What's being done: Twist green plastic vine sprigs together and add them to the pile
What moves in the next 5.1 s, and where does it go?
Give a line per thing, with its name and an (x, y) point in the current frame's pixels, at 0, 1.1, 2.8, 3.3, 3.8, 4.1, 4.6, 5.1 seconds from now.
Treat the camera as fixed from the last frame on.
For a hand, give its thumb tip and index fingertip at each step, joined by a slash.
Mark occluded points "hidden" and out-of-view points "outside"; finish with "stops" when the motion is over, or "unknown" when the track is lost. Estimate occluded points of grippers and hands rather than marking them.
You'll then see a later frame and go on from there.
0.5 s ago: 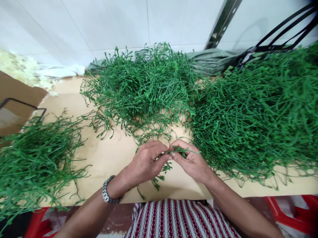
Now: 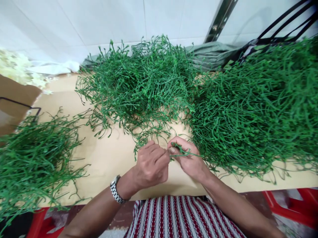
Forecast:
bunch of green plastic sprigs: hidden (162, 169) hidden (148, 157) (143, 158) (145, 167) (146, 177) (138, 184)
green plastic vine sprig: (178, 149) (174, 149) outside hidden hidden hidden hidden hidden
green plastic vine sprig: hidden hidden hidden hidden hidden (167, 135) (165, 144) (164, 152)
left hand: (165, 155)/(169, 163) (168, 148)/(167, 152) unknown
right hand: (168, 148)/(170, 153) (169, 150)/(165, 153) (317, 99)/(301, 113) (301, 62)/(295, 61) unknown

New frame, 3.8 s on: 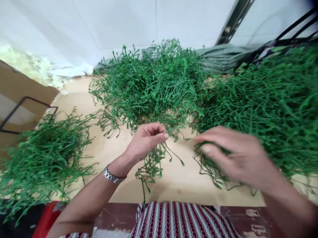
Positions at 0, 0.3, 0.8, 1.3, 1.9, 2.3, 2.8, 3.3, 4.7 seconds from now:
bunch of green plastic sprigs: (152, 162) (154, 172) (154, 182) (145, 188) (148, 192) (146, 195) (145, 199) (149, 186) (160, 187)
green plastic vine sprig: hidden (176, 141) (173, 150) (172, 157) (177, 162) (182, 165) (187, 185) (179, 154) (171, 157)
left hand: (171, 138)/(167, 140) (179, 143)/(178, 141) (170, 155)/(167, 154) (170, 165)/(168, 170) (169, 165)/(167, 174) (170, 171)/(167, 178) (171, 187)/(161, 184) (174, 161)/(175, 167) (170, 153)/(164, 152)

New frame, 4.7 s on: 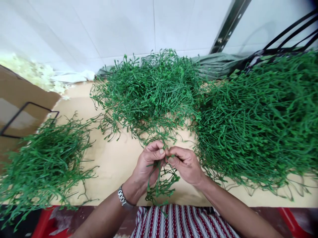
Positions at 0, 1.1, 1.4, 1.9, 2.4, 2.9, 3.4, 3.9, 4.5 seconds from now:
bunch of green plastic sprigs: (160, 184) (152, 176) (153, 178) (154, 183) (154, 184) (152, 189) (151, 191) (159, 181) (161, 183)
green plastic vine sprig: (170, 155) (172, 142) (173, 151) (171, 154) (172, 159) (175, 166) (174, 169) (170, 156) (167, 161)
left hand: (169, 151)/(164, 151) (167, 148)/(164, 148) (168, 149)/(168, 149) (167, 155)/(170, 154) (171, 165)/(165, 162) (165, 164)/(167, 169) (170, 172)/(162, 178) (169, 160)/(166, 157) (161, 153)/(156, 156)
right hand: (167, 156)/(166, 160) (174, 144)/(172, 144) (166, 156)/(166, 156) (166, 159)/(165, 158) (166, 161)/(169, 166) (173, 166)/(175, 172) (171, 172)/(180, 180) (164, 161)/(159, 160) (161, 163)/(164, 168)

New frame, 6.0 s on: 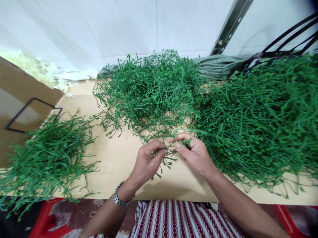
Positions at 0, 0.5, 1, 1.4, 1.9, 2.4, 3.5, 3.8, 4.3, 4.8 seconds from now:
bunch of green plastic sprigs: (163, 159) (161, 160) (160, 163) (167, 172) (167, 166) (169, 163) (147, 167) (154, 165) (164, 162) (168, 160)
green plastic vine sprig: (183, 141) (179, 148) (171, 152) (175, 161) (180, 147) (177, 148) (258, 124) hidden hidden hidden
left hand: (165, 149)/(166, 153) (162, 149)/(161, 150) (165, 153)/(166, 160) (167, 163)/(163, 175) (170, 155)/(170, 154) (169, 155)/(170, 153) (151, 149)/(149, 154) unknown
right hand: (174, 142)/(173, 143) (171, 151)/(169, 149) (164, 159)/(165, 152) (171, 167)/(178, 172) (172, 149)/(175, 155) (168, 152)/(171, 155) (249, 124)/(237, 127) (303, 71)/(316, 60) unknown

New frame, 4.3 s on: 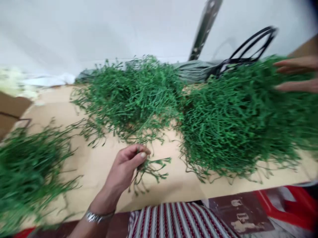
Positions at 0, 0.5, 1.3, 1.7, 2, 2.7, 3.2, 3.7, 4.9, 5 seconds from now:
bunch of green plastic sprigs: (148, 170) (153, 167) (157, 176) (152, 176) (150, 182) (154, 188) (159, 192) (148, 173) (156, 175) (157, 178)
green plastic vine sprig: hidden hidden (160, 158) (159, 162) (158, 165) (162, 171) (165, 170) (157, 159) stops
left hand: (148, 154)/(147, 155) (153, 161)/(151, 159) (156, 165)/(158, 166) (160, 169)/(158, 165) (158, 169)/(157, 174) (159, 179)/(152, 185) (164, 180)/(153, 183) (153, 156)/(149, 156) (155, 166)/(152, 173) (155, 168)/(153, 176)

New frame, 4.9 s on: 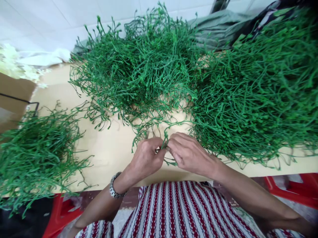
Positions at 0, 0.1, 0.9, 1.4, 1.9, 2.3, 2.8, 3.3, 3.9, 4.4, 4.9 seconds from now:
bunch of green plastic sprigs: (164, 159) (164, 161) (165, 166) (167, 165) (165, 164) (173, 162) (172, 147) (171, 156) (167, 155) (165, 151) (165, 158)
green plastic vine sprig: (166, 143) (166, 144) (172, 146) (173, 142) (169, 142) (174, 136) (190, 124) (175, 137) (176, 139) (175, 142) (175, 144)
left hand: (162, 150)/(160, 157) (163, 152)/(160, 160) (169, 149)/(167, 147) (166, 143)/(162, 144) (163, 138)/(158, 139) (170, 132)/(164, 134) (173, 127)/(169, 129) (172, 139)/(170, 138) (171, 141)/(169, 137) (172, 144)/(170, 145) (176, 150)/(173, 148)
right hand: (172, 147)/(170, 151) (172, 148)/(171, 155) (165, 152)/(167, 154) (167, 148)/(166, 151) (163, 145)/(165, 152) (169, 145)/(168, 151) (189, 120)/(182, 126) (166, 147)/(171, 146) (170, 144)/(171, 140) (170, 147)/(173, 150) (175, 146)/(172, 148)

